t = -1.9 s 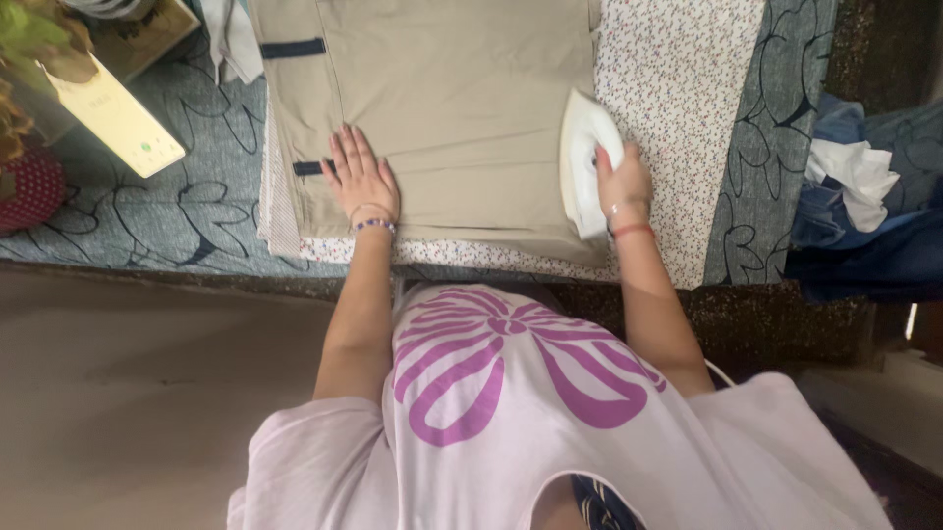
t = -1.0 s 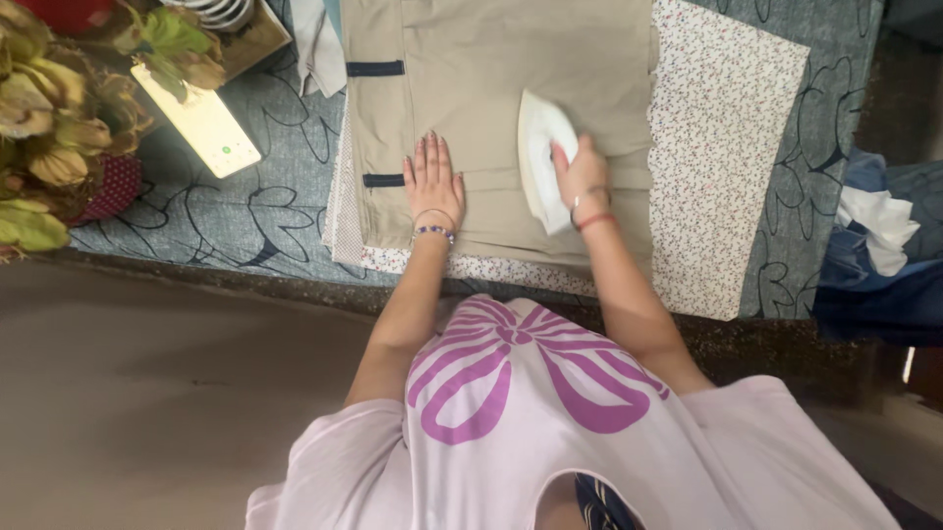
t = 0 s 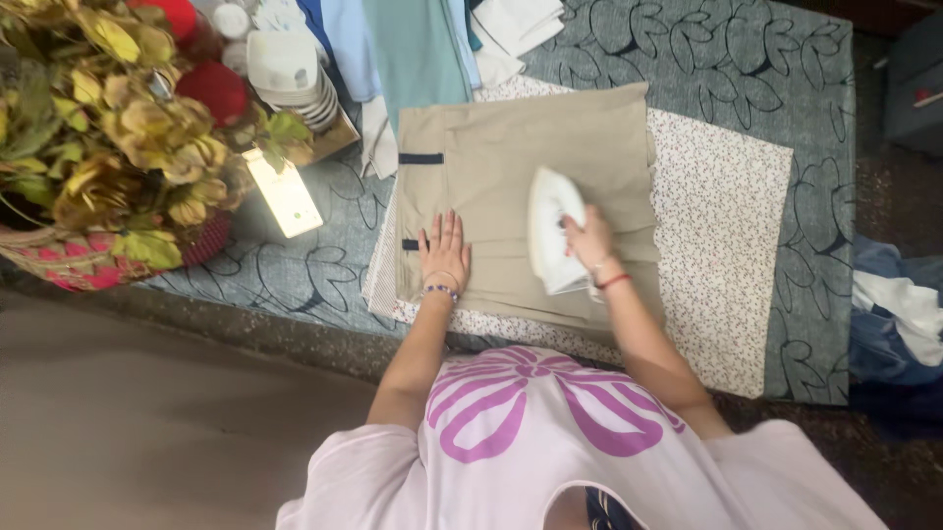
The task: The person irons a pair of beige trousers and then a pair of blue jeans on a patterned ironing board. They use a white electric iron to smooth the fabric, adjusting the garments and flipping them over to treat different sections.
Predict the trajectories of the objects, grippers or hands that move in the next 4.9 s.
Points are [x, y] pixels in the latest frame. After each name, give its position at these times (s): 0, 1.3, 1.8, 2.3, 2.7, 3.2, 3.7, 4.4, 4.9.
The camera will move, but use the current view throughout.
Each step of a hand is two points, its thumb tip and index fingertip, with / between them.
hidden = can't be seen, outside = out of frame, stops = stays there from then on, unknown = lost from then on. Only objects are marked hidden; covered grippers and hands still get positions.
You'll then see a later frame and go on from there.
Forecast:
white electric iron: [558, 228] [503, 274] [572, 242] [637, 257] [595, 252] [633, 251] [676, 290] [582, 307] [563, 301]
left hand: [468, 246]/[456, 215] [440, 236]/[410, 209] [540, 243]/[532, 216] [521, 262]/[523, 243] [545, 266]/[550, 229] [566, 269]/[564, 233] [492, 267]/[476, 233] [436, 266]/[420, 238] [428, 266]/[412, 237]
right hand: [562, 218]/[571, 221] [503, 269]/[519, 257] [574, 228]/[590, 230] [639, 253]/[651, 252] [598, 238]/[621, 236] [638, 246]/[664, 241] [688, 299]/[695, 274] [609, 312]/[595, 300] [588, 306]/[580, 285]

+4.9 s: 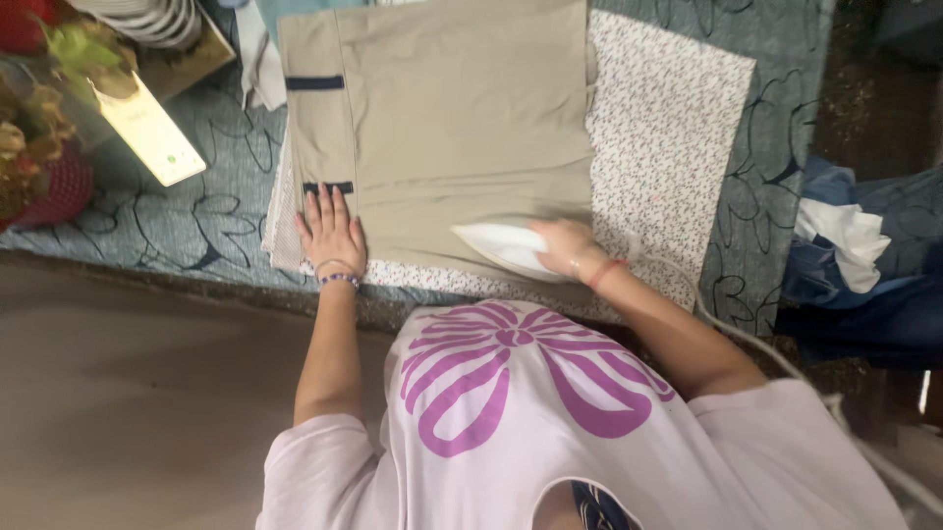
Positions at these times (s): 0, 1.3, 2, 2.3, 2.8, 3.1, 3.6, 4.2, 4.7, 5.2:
white electric iron: [511, 247] [517, 84] [566, 75] [589, 84] [621, 101] [637, 102] [580, 185] [605, 203] [441, 231] [454, 241]
left hand: [358, 219]/[334, 187] [471, 95]/[458, 51] [479, 105]/[466, 67] [490, 118]/[486, 78] [466, 108]/[444, 66] [397, 123]/[361, 86] [372, 177]/[336, 146] [360, 200]/[330, 171] [345, 215]/[300, 198] [344, 205]/[299, 186]
right hand: [538, 251]/[529, 229] [519, 66]/[539, 63] [570, 56]/[592, 58] [597, 73]/[622, 75] [630, 85]/[654, 88] [646, 96]/[664, 99] [590, 182]/[613, 174] [628, 213]/[628, 198] [470, 230]/[461, 216] [489, 246]/[481, 231]

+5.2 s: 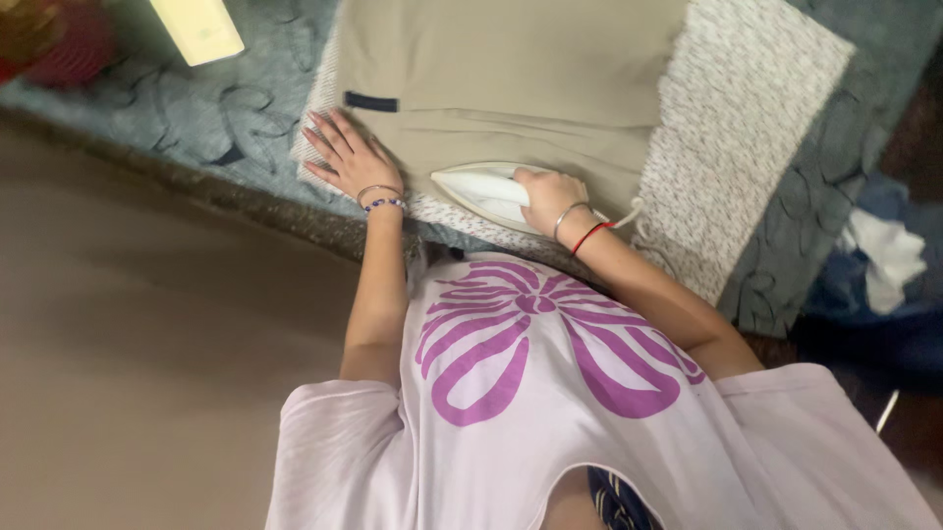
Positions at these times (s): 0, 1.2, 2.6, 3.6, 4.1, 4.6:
white electric iron: [491, 194] [734, 172] [787, 141] stops
beige trousers with navy belt loops: [508, 81] [508, 81] [533, 41] outside outside outside
left hand: [378, 138]/[333, 110] [628, 204]/[646, 160] [400, 93]/[378, 72] outside unknown
right hand: [528, 206]/[522, 188] [727, 175]/[711, 181] [426, 72]/[422, 52] unknown

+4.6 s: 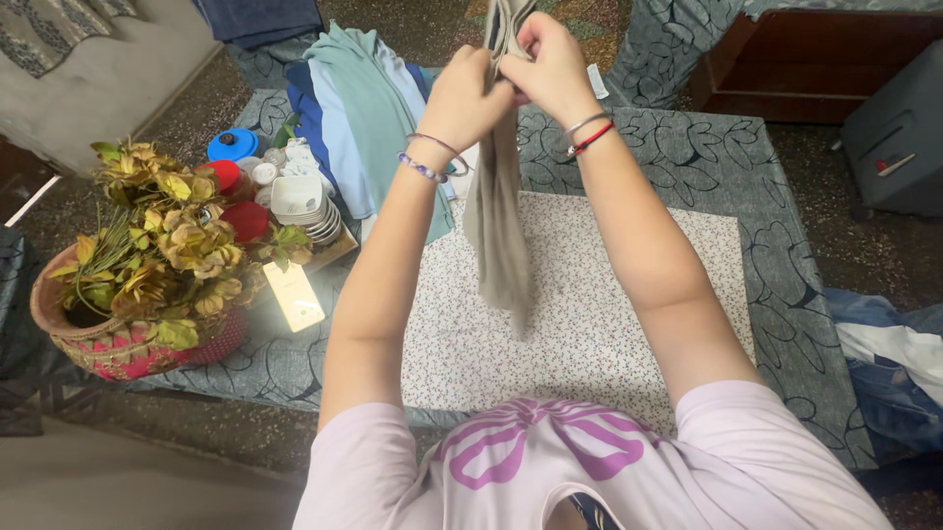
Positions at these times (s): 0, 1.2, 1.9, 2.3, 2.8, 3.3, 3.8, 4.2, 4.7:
beige trousers with navy belt loops: [501, 184] [367, 65] [386, 114] stops
dark blue jeans: [911, 439] [911, 439] [911, 439] [911, 439] outside outside outside outside [830, 173]
left hand: [503, 85]/[485, 69] [321, 164]/[258, 110] [607, 263]/[623, 211] [797, 348]/[837, 315] [931, 344]/[938, 325] [927, 300]/[912, 277] [864, 244]/[862, 231] [839, 312]/[851, 302] [641, 279]/[645, 263]
right hand: [506, 59]/[519, 48] [361, 70]/[357, 26] [633, 271]/[657, 241] [876, 329]/[914, 316] outside outside outside outside [761, 231]/[761, 206]

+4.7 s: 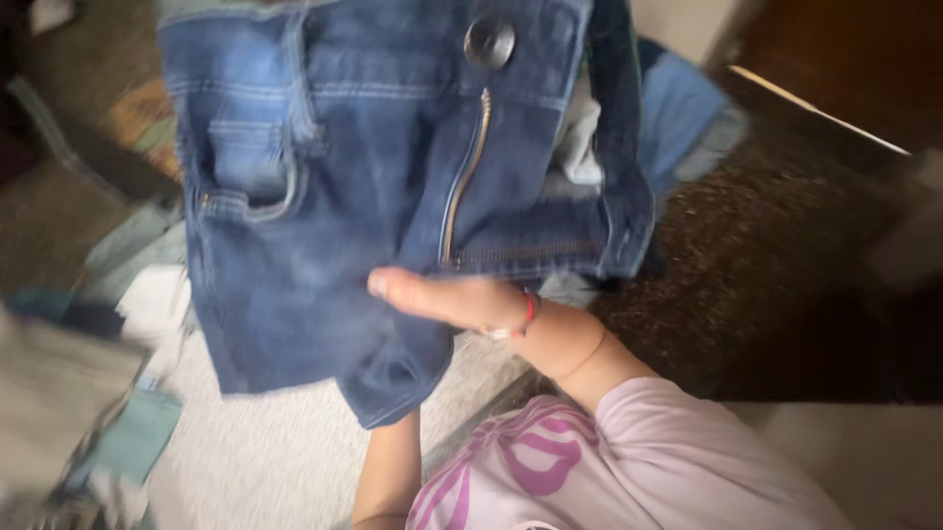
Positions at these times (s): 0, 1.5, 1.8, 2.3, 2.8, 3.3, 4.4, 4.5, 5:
dark blue jeans: [398, 191] [253, 416] [276, 395] [271, 408] [209, 433] [251, 440] [290, 419] [310, 412] [217, 278]
left hand: [407, 316]/[404, 296] [253, 464]/[246, 470] [249, 395]/[234, 396] [261, 330]/[231, 337] [277, 359]/[247, 349] [331, 393]/[313, 372] [240, 408]/[218, 419] [272, 411]/[268, 423] [118, 263]/[77, 265]
right hand: [390, 277]/[379, 252] [381, 473]/[364, 468] [340, 380]/[340, 364] [305, 391]/[288, 395] [292, 377]/[294, 370] [307, 372]/[310, 367] [369, 354]/[352, 337] [374, 355]/[349, 339] [244, 139]/[261, 80]

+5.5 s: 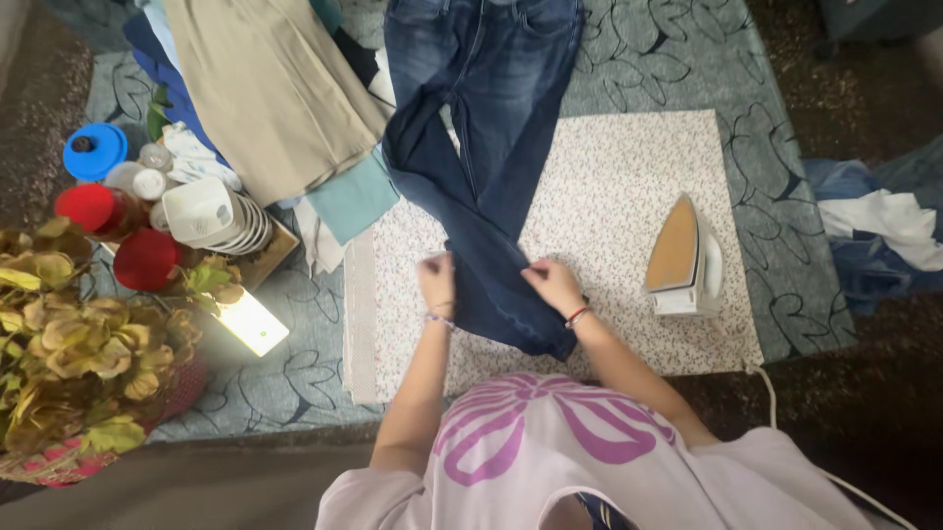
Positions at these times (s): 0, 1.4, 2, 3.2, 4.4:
dark blue jeans: [474, 147] [488, 197] [489, 229] [489, 63] [511, 161]
left hand: [452, 248]/[437, 255] [460, 297]/[455, 265] [560, 334]/[550, 315] [443, 151]/[449, 130] [512, 314]/[507, 291]
right hand: [529, 267]/[538, 258] [578, 301]/[574, 298] [568, 287]/[570, 274] [568, 103]/[563, 81] [518, 325]/[537, 255]

